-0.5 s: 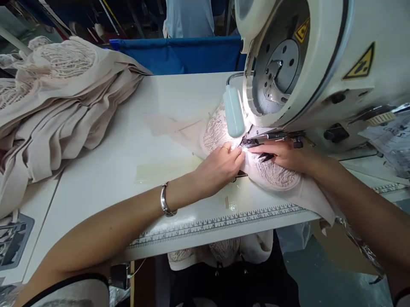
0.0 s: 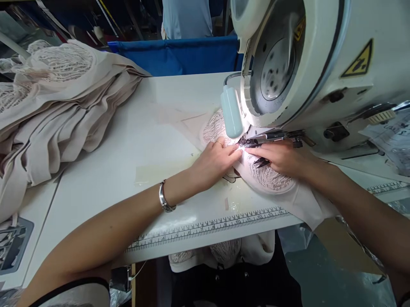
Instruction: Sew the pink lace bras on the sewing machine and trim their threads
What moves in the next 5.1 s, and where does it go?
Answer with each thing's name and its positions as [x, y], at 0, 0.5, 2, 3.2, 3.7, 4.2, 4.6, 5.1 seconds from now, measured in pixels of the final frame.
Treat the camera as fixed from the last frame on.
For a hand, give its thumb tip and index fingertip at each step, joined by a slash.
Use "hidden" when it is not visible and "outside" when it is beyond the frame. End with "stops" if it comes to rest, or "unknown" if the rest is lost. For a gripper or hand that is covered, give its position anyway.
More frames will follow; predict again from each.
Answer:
pink lace bra: [247, 162] [246, 163] [236, 157] [218, 154] [218, 148] [216, 145] stops
black thread snips: hidden hidden hidden [267, 163] [293, 152] [269, 173] [268, 168] [270, 171]
left hand: [227, 154]/[236, 157] [224, 149]/[235, 153] [241, 166]/[249, 166] [239, 170]/[251, 165] [240, 173]/[242, 167] [240, 171]/[237, 170] [238, 161]/[236, 159] [232, 178]/[221, 179]

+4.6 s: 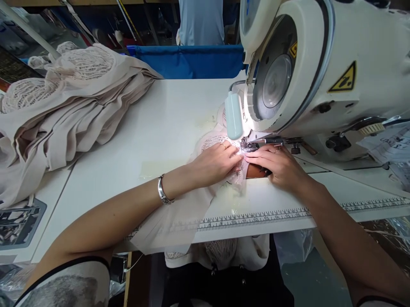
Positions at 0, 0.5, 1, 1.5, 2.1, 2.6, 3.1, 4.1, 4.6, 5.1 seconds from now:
pink lace bra: [217, 145] [218, 146] [217, 145] [215, 142] [213, 141] [211, 135] [203, 127] [210, 125] stops
pink lace bra: [64, 75] [64, 75] [64, 75] [64, 75] [64, 75] [64, 75] [64, 75] outside [195, 220] [217, 275]
left hand: [238, 164]/[237, 161] [231, 179]/[220, 179] [241, 168]/[238, 173] [237, 167]/[234, 163] [240, 170]/[248, 167] [233, 162]/[243, 161] [226, 152]/[237, 155] outside/[5, 102] [143, 168]/[165, 150] [224, 250]/[219, 240]
right hand: [267, 161]/[243, 161] [254, 167]/[250, 176] [262, 163]/[249, 169] [261, 162]/[246, 164] [263, 160]/[247, 163] [270, 164]/[251, 166] [271, 163]/[253, 166] unknown

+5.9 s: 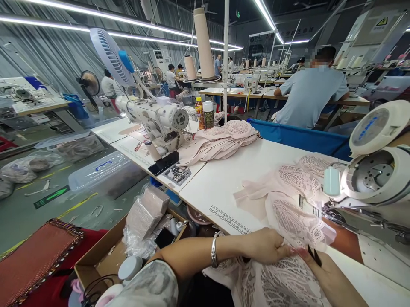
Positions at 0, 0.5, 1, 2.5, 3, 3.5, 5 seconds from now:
pink lace bra: [288, 273] [283, 271] [281, 263] [336, 265] [335, 267] [333, 263] [328, 253]
black thread snips: [314, 255] [321, 249] [301, 269] [345, 231] [340, 236] [329, 232] [327, 227]
left hand: [299, 255]/[285, 263] [282, 212]/[292, 236] [290, 217]/[276, 234] [328, 239]/[338, 243] [324, 241]/[320, 225] [325, 243]/[320, 227] [311, 217]/[318, 229]
right hand: [291, 248]/[289, 252] [295, 237]/[297, 252] [281, 253]/[291, 281] [338, 228]/[339, 235] [334, 230]/[334, 232] [338, 228]/[327, 218] [340, 230]/[323, 221]

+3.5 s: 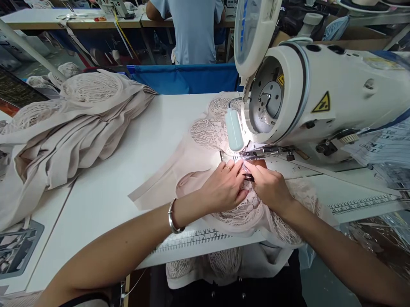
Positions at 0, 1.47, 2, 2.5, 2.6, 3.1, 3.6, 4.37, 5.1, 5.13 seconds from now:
pink lace bra: [258, 211] [253, 202] [254, 207] [251, 194] [251, 192] [249, 185] [248, 182] [249, 178] [248, 175] [247, 175]
black thread snips: [249, 177] [247, 169] [267, 202] [260, 182] [259, 180] [260, 176] [261, 172] [261, 174] stops
left hand: [249, 189]/[243, 174] [233, 172]/[241, 178] [243, 188]/[243, 183] [244, 186]/[243, 183] [245, 185]/[240, 183] [247, 190]/[241, 174] [243, 180]/[241, 173] [246, 185]/[242, 171] stops
right hand: [253, 170]/[244, 163] [255, 167]/[243, 165] [259, 191]/[270, 201] [267, 180]/[244, 162] [266, 179]/[244, 162] [266, 173]/[244, 163] [258, 168]/[253, 166] [267, 170]/[244, 163] [270, 168]/[247, 167] [269, 168]/[247, 166]

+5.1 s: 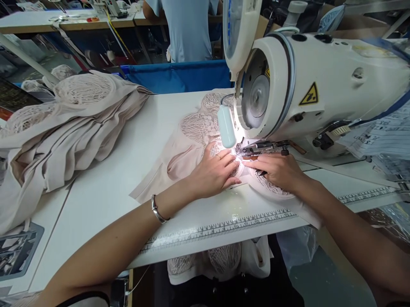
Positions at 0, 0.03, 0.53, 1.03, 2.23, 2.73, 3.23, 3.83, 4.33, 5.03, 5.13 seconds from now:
pink lace bra: [199, 126] [199, 126] [189, 122] [135, 90] outside outside outside hidden hidden outside outside
black thread snips: [260, 172] [260, 172] [280, 158] [229, 208] [191, 159] [242, 262] outside [282, 302] [282, 292] outside [282, 306]
left hand: [242, 179]/[238, 166] [242, 178]/[238, 166] [216, 135]/[216, 134] [99, 70]/[136, 76] unknown
right hand: [266, 164]/[244, 163] [266, 164]/[243, 163] [267, 157]/[266, 153] [214, 204]/[219, 218] [188, 139]/[189, 162] [213, 276]/[234, 277] outside outside/[284, 306] outside/[283, 301] outside outside

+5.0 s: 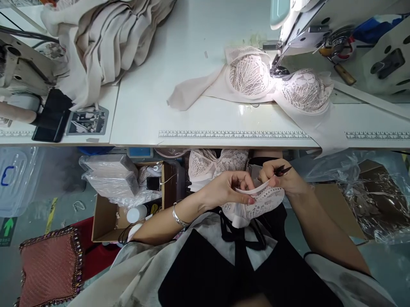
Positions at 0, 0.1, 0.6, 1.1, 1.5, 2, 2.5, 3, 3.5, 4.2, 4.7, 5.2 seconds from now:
pink lace bra: [250, 205] [250, 205] [250, 204] [245, 199] [279, 214] [256, 184] [250, 182] [247, 173] [247, 172] [257, 186] [259, 184] [259, 187]
black thread snips: [282, 171] [281, 170] [280, 169] [280, 171] [361, 200] [278, 186] [279, 183] [301, 179] [301, 170] [286, 180] [297, 173] [294, 174]
left hand: [262, 207]/[251, 195] [261, 208]/[250, 196] [260, 212]/[243, 196] [242, 187]/[232, 191] [234, 160]/[232, 158] [260, 180]/[257, 175] [245, 168]/[238, 167] [225, 160]/[222, 159] [224, 160]/[220, 159] [259, 171]/[246, 180] [261, 174]/[246, 183] [271, 173]/[257, 179]
right hand: [269, 184]/[276, 182] [269, 183]/[275, 181] [269, 182]/[275, 179] [264, 186]/[266, 182] [332, 220]/[328, 227] [259, 178]/[256, 184] [267, 176]/[264, 184] [280, 168]/[286, 178] [282, 162]/[282, 169] [262, 180]/[270, 176] [275, 168]/[283, 176] [274, 166]/[273, 171]

